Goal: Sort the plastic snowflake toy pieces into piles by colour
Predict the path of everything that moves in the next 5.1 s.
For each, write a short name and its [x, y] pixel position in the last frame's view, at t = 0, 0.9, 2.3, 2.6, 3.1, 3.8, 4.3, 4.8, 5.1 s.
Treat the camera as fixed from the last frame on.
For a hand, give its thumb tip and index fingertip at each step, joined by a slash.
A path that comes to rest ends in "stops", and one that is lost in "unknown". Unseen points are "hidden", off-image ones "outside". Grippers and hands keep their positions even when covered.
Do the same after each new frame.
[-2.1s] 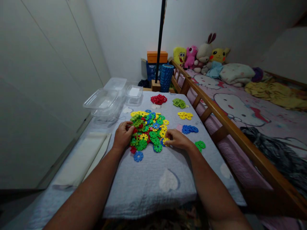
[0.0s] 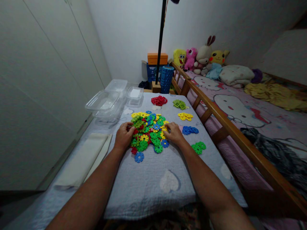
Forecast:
yellow snowflake piece: [165, 129] [178, 117] hidden hidden hidden hidden hidden hidden hidden
yellow snowflake piece: [166, 123] [166, 123] [166, 123] [167, 123] [182, 116] hidden hidden hidden hidden
green snowflake piece: [160, 123] [160, 123] [160, 123] [160, 123] [160, 123] [160, 123] [160, 123] [164, 124] [178, 128]
right hand: [164, 131]/[163, 128] [179, 120]/[179, 119] [166, 126]/[167, 122] [167, 125]/[168, 123] [181, 118]/[183, 115] [175, 118]/[175, 116] [161, 127]/[158, 123] [165, 124]/[163, 124] [180, 125]/[178, 127]

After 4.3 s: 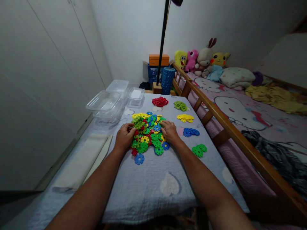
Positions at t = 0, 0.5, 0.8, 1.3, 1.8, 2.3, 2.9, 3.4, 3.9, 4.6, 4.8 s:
green snowflake piece: [162, 123] [164, 125] [179, 130] [200, 146] [200, 147] hidden hidden hidden hidden hidden hidden
blue snowflake piece: hidden hidden [164, 127] [164, 127] [164, 127] [164, 127] [164, 127] [165, 127] [191, 130] [195, 132] hidden
right hand: [161, 128]/[158, 124] [166, 125]/[164, 125] [181, 127]/[178, 129] [201, 142]/[200, 144] [201, 147]/[197, 145] [192, 142]/[189, 138] [164, 130]/[162, 127] [166, 128]/[164, 128] [192, 129]/[188, 130] [197, 131]/[195, 130] [193, 128]/[190, 127]

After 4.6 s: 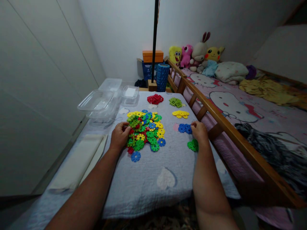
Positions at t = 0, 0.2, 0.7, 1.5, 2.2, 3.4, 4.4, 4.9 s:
yellow snowflake piece: [160, 126] [160, 126] [160, 126] [160, 124] [181, 113] hidden hidden hidden
yellow snowflake piece: [161, 131] [161, 131] [161, 131] [161, 131] [161, 131] [161, 132] [167, 123] [187, 116]
right hand: [193, 127]/[190, 126] [188, 124]/[185, 123] [161, 129]/[159, 125] [163, 124]/[161, 125] [183, 114]/[181, 113] [161, 133]/[160, 131] [168, 121]/[171, 123] [188, 114]/[188, 114]

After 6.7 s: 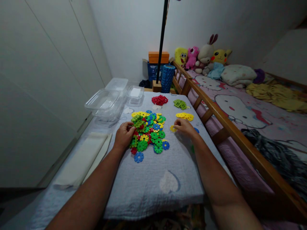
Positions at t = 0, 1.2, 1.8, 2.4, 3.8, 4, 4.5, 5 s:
yellow snowflake piece: [173, 128] [178, 118] hidden hidden hidden hidden hidden hidden
right hand: [175, 127]/[175, 127] [178, 121]/[175, 120] [171, 121]/[169, 120] [161, 117]/[158, 116] [158, 121]/[156, 119] [161, 121]/[159, 120] stops

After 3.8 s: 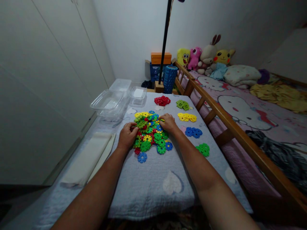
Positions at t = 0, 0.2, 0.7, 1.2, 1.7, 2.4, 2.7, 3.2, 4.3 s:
yellow snowflake piece: hidden hidden [164, 122] [164, 122] [173, 115] [187, 115] [187, 116] hidden hidden
yellow snowflake piece: hidden hidden hidden hidden [168, 120] [168, 120] [168, 120] [168, 120] [182, 116]
right hand: [161, 121]/[158, 120] [164, 122]/[162, 120] [164, 122]/[162, 122] [163, 123]/[161, 121] [176, 115]/[173, 115] [190, 117]/[187, 117] [190, 118]/[188, 116] [182, 116]/[180, 114] [185, 117]/[183, 116]

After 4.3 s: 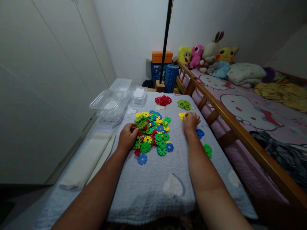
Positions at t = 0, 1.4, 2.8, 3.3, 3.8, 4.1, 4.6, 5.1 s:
green snowflake piece: [167, 119] [169, 121] [199, 149] [197, 151] stops
right hand: [186, 117]/[185, 116] [171, 123]/[168, 121] [198, 145]/[197, 145] [189, 138]/[186, 137] [165, 127]/[162, 122] [169, 127]/[166, 125] [164, 128]/[164, 123] [170, 122]/[171, 121]

